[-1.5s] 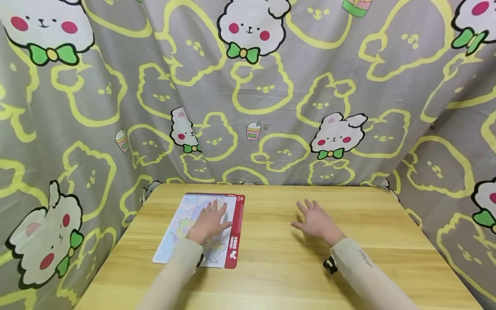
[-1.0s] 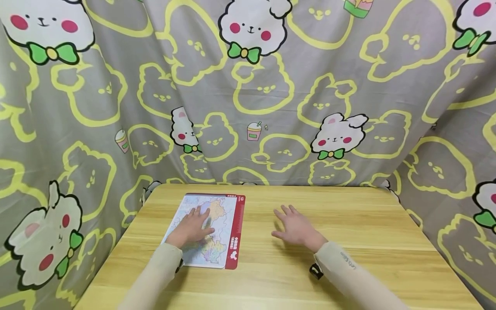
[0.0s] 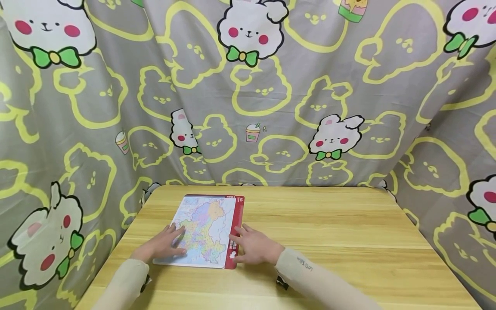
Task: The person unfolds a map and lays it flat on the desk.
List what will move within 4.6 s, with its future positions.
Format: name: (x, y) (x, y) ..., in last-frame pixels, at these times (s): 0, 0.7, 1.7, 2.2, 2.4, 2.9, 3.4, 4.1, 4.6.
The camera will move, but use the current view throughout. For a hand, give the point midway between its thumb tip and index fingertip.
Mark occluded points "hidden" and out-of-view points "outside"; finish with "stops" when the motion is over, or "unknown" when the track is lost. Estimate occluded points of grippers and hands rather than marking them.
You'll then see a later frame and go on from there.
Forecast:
folded map with red border: (201, 230) (201, 230) (203, 230) (209, 229) (212, 229) (219, 230) (227, 230) (239, 230) (247, 229)
left hand: (184, 242) (181, 251) (182, 253) unknown
right hand: (230, 251) (217, 263) (212, 263) (219, 262) (222, 263) (229, 263) (238, 263) (250, 263) (258, 263)

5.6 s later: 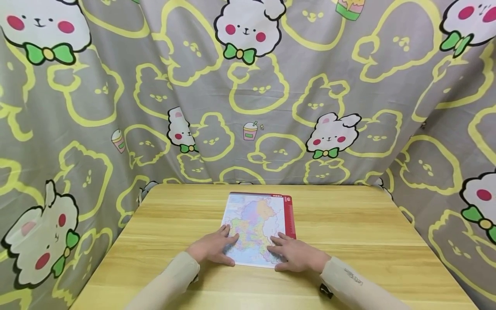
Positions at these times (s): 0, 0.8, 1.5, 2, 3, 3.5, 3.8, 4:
left hand: (237, 251) (247, 251) (248, 255) (249, 259) unknown
right hand: (270, 260) (281, 260) (284, 258) (286, 257) (291, 250) (294, 243) (295, 239) (296, 237)

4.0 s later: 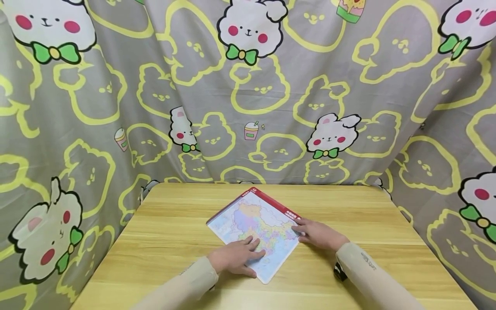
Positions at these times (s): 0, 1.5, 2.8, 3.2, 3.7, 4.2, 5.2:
left hand: (262, 268) (233, 235) (231, 236) unknown
right hand: (296, 235) (269, 270) (261, 277) (262, 277) (266, 275) (272, 271) (282, 262)

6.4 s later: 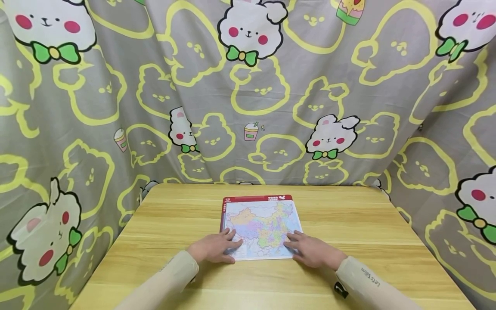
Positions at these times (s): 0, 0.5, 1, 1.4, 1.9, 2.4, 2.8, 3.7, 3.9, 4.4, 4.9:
left hand: (239, 254) (242, 259) (245, 262) (247, 265) (252, 267) unknown
right hand: (289, 253) (290, 249) (291, 245) (293, 241) (295, 236) (296, 232) (296, 232) (295, 233) (295, 232) (289, 241) (264, 263)

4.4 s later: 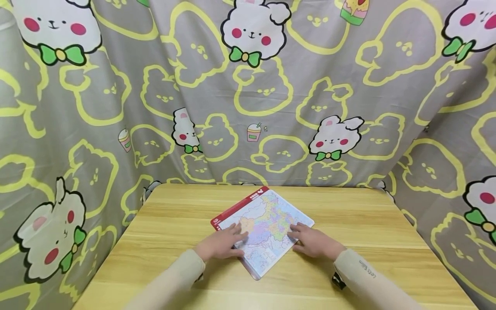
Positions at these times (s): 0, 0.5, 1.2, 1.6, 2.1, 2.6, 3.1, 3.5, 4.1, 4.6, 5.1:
left hand: (247, 246) (233, 226) (233, 230) (233, 232) (232, 235) (233, 240) (234, 243) (237, 247) unknown
right hand: (291, 242) (266, 264) (251, 275) (252, 274) (254, 274) (259, 273) (266, 272) (273, 269) (280, 265) (285, 260) (287, 255)

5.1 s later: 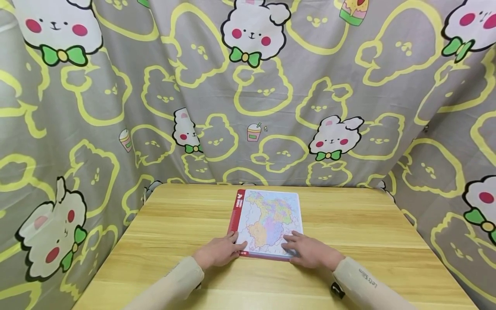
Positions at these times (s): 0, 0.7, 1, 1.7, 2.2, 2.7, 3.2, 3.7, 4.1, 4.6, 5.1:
folded map with red border: (266, 224) (268, 220) (268, 218) (268, 218) (269, 217) (269, 217) (269, 217) (269, 217) (269, 218) (271, 216) (274, 214)
left hand: (244, 253) (247, 251) (248, 249) (239, 242) (239, 242) unknown
right hand: (287, 255) (288, 248) (289, 246) (279, 246) (256, 246) (248, 248) (247, 247) (248, 245) (250, 244) (254, 237) (263, 231)

